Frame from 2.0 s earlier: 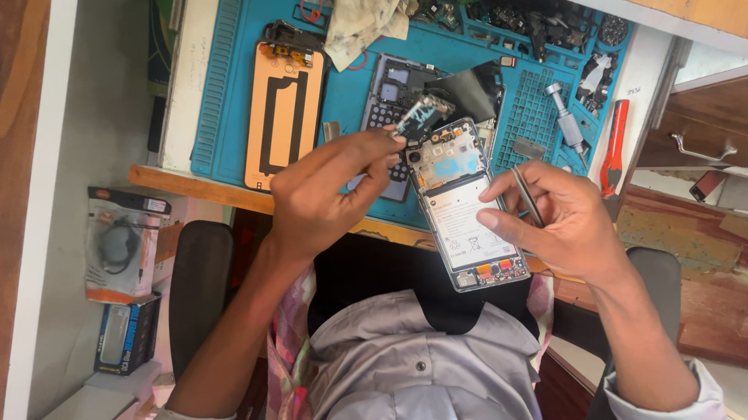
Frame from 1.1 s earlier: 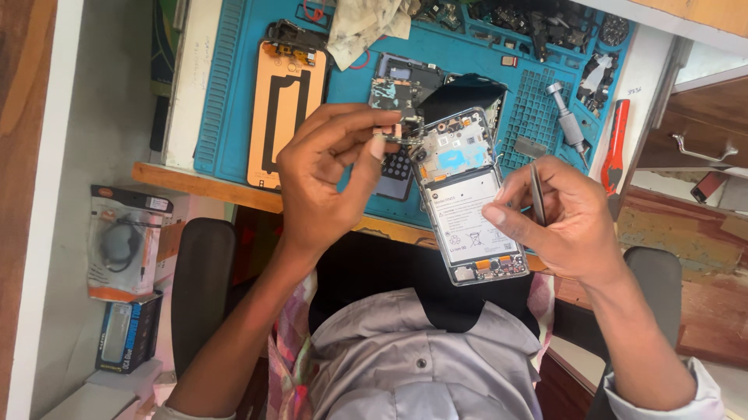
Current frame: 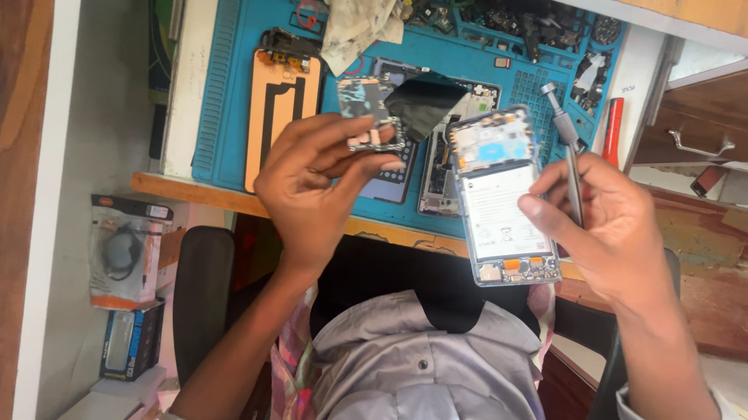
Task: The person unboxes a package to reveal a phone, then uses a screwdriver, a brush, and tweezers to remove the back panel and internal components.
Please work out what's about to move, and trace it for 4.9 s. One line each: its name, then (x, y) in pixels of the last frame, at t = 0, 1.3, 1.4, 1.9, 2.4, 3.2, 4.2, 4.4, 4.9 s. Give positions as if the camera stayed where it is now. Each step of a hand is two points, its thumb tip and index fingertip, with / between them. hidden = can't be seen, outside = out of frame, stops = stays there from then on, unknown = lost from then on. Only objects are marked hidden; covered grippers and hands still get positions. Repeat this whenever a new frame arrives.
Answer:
phone chassis with white battery: (505, 198) (534, 179) stops
phone motherboard with shield and black film: (369, 114) (458, 208) (464, 209) (444, 178) (462, 200) (483, 218) (475, 213) (475, 208) (503, 213)
metal tweezers: (575, 187) (511, 237) (500, 236) (517, 238) (586, 219) (545, 259) (534, 224) (523, 238) (556, 213)
left hand: (382, 153)/(367, 120) (452, 248)/(443, 217) (457, 249)/(449, 220) (428, 217)/(422, 193) (434, 226)/(442, 218) (452, 244)/(459, 223) (448, 220)/(447, 210) (445, 219)/(446, 208) (460, 229)/(457, 215)
right hand: (528, 210)/(537, 192) (497, 257)/(477, 240) (493, 257)/(469, 241) (483, 250)/(478, 223) (559, 228)/(536, 213) (493, 238)/(504, 225) (493, 236)/(498, 208) (493, 222)/(490, 227) (530, 208)/(520, 195)

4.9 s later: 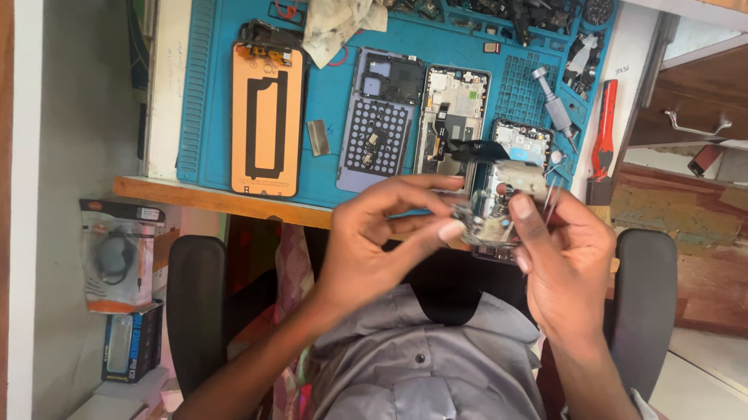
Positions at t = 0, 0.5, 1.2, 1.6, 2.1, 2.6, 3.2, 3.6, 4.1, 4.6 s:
phone motherboard with shield and black film: (493, 210) (489, 215) (477, 213) (474, 215) (484, 214) (484, 215) (487, 215) (495, 226) (497, 229) (496, 233)
metal tweezers: (549, 208) (532, 209) (519, 210) (516, 213) (523, 217) (525, 220) (524, 222) hidden hidden hidden
left hand: (448, 229)/(445, 215) (439, 220)/(436, 211) (445, 214)/(440, 180) (444, 215)/(439, 186) (450, 225)/(451, 198) (445, 231)/(449, 203) (441, 231)/(448, 221) (436, 241)/(452, 232) (438, 244)/(450, 235) (446, 244)/(447, 249)
right hand: (522, 203)/(512, 189) (500, 207)/(489, 198) (485, 212)/(480, 205) (479, 228)/(477, 199) (481, 228)/(484, 204) (484, 230)/(488, 210) (481, 233)/(486, 203) (487, 244)/(503, 212) (487, 249)/(513, 221) (486, 248)/(507, 223)

